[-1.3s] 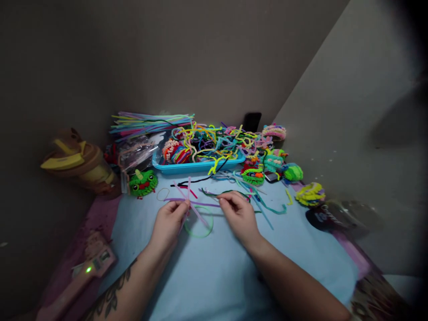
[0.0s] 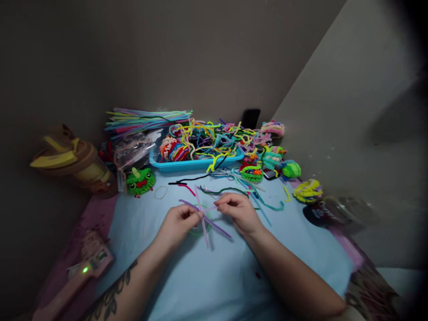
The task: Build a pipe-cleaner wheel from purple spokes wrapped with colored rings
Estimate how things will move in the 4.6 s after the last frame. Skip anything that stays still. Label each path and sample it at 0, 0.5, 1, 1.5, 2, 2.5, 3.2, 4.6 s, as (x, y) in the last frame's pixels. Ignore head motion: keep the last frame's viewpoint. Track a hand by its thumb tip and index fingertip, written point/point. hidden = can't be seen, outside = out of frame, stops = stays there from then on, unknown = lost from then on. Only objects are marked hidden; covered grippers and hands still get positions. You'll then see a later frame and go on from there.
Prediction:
purple pipe-cleaner spokes: (202, 215) (204, 220) (202, 213) (200, 206) (192, 202) (184, 197) (191, 200) (179, 192)
left hand: (204, 212)/(199, 221) (210, 229)/(209, 238) (206, 236)/(207, 241) (201, 207)/(200, 211) (196, 201)/(193, 209) (188, 197)/(187, 205) (201, 204)/(200, 213) (180, 194)/(179, 198)
right hand: (216, 207)/(218, 206) (210, 221)/(204, 214) (205, 221)/(199, 221) (215, 211)/(214, 193) (216, 202)/(213, 205) (220, 195)/(216, 188) (187, 235)/(194, 233) (277, 212)/(269, 201)

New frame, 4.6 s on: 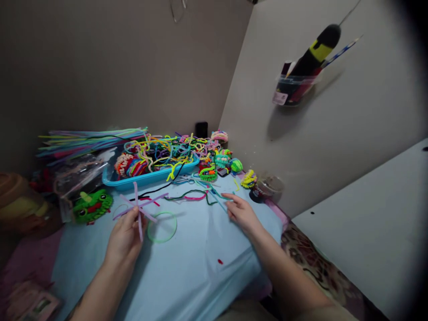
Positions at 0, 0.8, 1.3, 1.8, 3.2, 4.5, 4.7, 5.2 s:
purple pipe-cleaner spokes: (138, 206) (150, 211) (154, 214) (116, 208) (178, 241) (173, 233) stops
left hand: (140, 208)/(139, 211) (153, 210)/(153, 216) (157, 211)/(154, 220) (122, 206)/(120, 214) (179, 243)/(168, 250) (177, 230)/(168, 242) stops
right hand: (225, 202)/(221, 195) (175, 206)/(173, 202) (176, 206)/(175, 208) (203, 177)/(203, 178) (182, 200)/(177, 202) (209, 189)/(209, 185) (216, 180)/(215, 178) (206, 183)/(207, 184)

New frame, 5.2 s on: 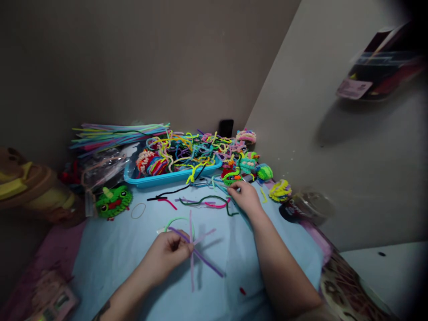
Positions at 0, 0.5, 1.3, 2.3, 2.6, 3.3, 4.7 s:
purple pipe-cleaner spokes: (192, 246) (191, 246) hidden (174, 220) (167, 217) (180, 229) (176, 222)
short yellow pipe cleaner: (264, 195) (264, 195) (264, 189) (170, 221) (182, 209) (180, 229) (169, 222)
left hand: (195, 245)/(185, 256) (194, 244)/(183, 254) (194, 244)/(182, 254) (174, 221)/(177, 224) (169, 217)/(171, 217) (183, 229)/(183, 235) (174, 226)/(179, 228)
right hand: (229, 189)/(229, 190) (219, 192)/(218, 183) (263, 193)/(262, 189) (185, 218)/(178, 220) (194, 209)/(190, 212) (184, 227)/(183, 228) (178, 226)/(173, 227)

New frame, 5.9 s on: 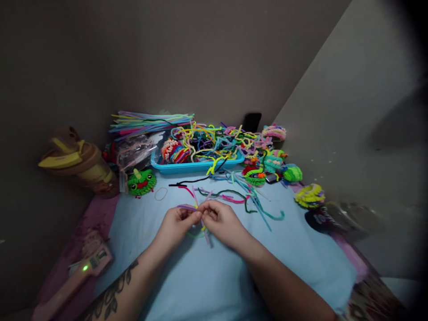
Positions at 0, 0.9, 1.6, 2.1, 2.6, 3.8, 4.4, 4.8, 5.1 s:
purple pipe-cleaner spokes: (199, 210) (188, 201) (189, 202) (195, 212) (206, 228) (198, 209) stops
short yellow pipe cleaner: (198, 210) (193, 207) (194, 205) (196, 210) (206, 222) (195, 203) (193, 204) stops
left hand: (204, 214)/(205, 217) (192, 201)/(191, 207) (191, 203)/(189, 206) (196, 210)/(197, 211) (209, 231)/(203, 236) (200, 211)/(201, 212) (198, 210)/(199, 210) (198, 210)/(198, 210) (198, 209)/(198, 214)
right hand: (204, 217)/(197, 215) (207, 213)/(205, 212) (200, 208)/(200, 212) (203, 209)/(205, 214) (211, 211)/(211, 218) (199, 211)/(201, 210) (198, 211)/(198, 206) (197, 215)/(196, 210) (197, 215)/(197, 210)

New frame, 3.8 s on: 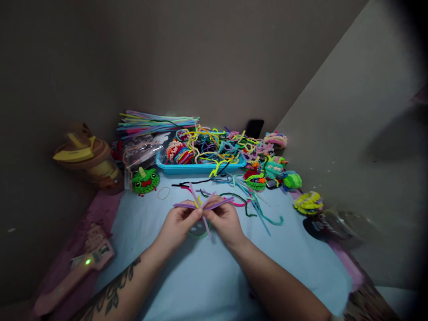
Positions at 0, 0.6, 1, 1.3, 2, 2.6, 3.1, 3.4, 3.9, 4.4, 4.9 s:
purple pipe-cleaner spokes: (201, 209) (200, 208) (200, 209) (200, 207) (199, 208) (201, 209) (209, 225) (205, 216) (202, 209) (202, 210) (197, 203)
short yellow pipe cleaner: (199, 203) (197, 204) (195, 203) (195, 203) (194, 203) (197, 206) (206, 219) (200, 209) (196, 203) (194, 205) (200, 208)
left hand: (204, 210)/(205, 212) (201, 210)/(202, 210) (201, 210)/(201, 210) (202, 209)/(201, 214) (200, 210)/(199, 214) (199, 213)/(200, 213) (211, 229)/(207, 235) (207, 218)/(204, 221) (201, 210)/(202, 209) (201, 212)/(202, 214) (197, 202)/(197, 203)
right hand: (202, 211)/(204, 210) (202, 211)/(202, 206) (201, 214)/(200, 210) (201, 214)/(201, 210) (200, 211)/(201, 212) (214, 211)/(212, 211) (212, 221)/(210, 219) (205, 212)/(210, 217) (204, 209)/(205, 208) (200, 215)/(202, 216) (200, 212)/(203, 210)

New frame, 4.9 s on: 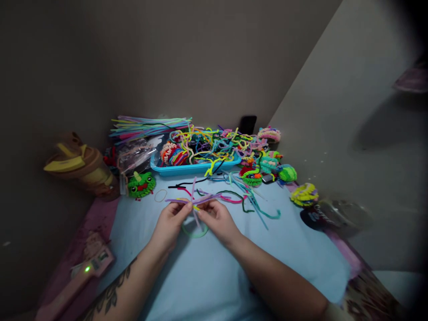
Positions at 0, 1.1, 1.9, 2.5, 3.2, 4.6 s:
purple pipe-cleaner spokes: (193, 203) (192, 207) (199, 215) stops
short yellow pipe cleaner: (196, 209) (195, 212) (200, 218) stops
left hand: (192, 203)/(193, 204) (194, 206)/(192, 209) (202, 214)/(200, 221) stops
right hand: (196, 213)/(199, 210) (199, 215)/(198, 216) (207, 201)/(210, 203) (207, 201)/(210, 205) (201, 211)/(201, 209) (211, 195)/(210, 198)

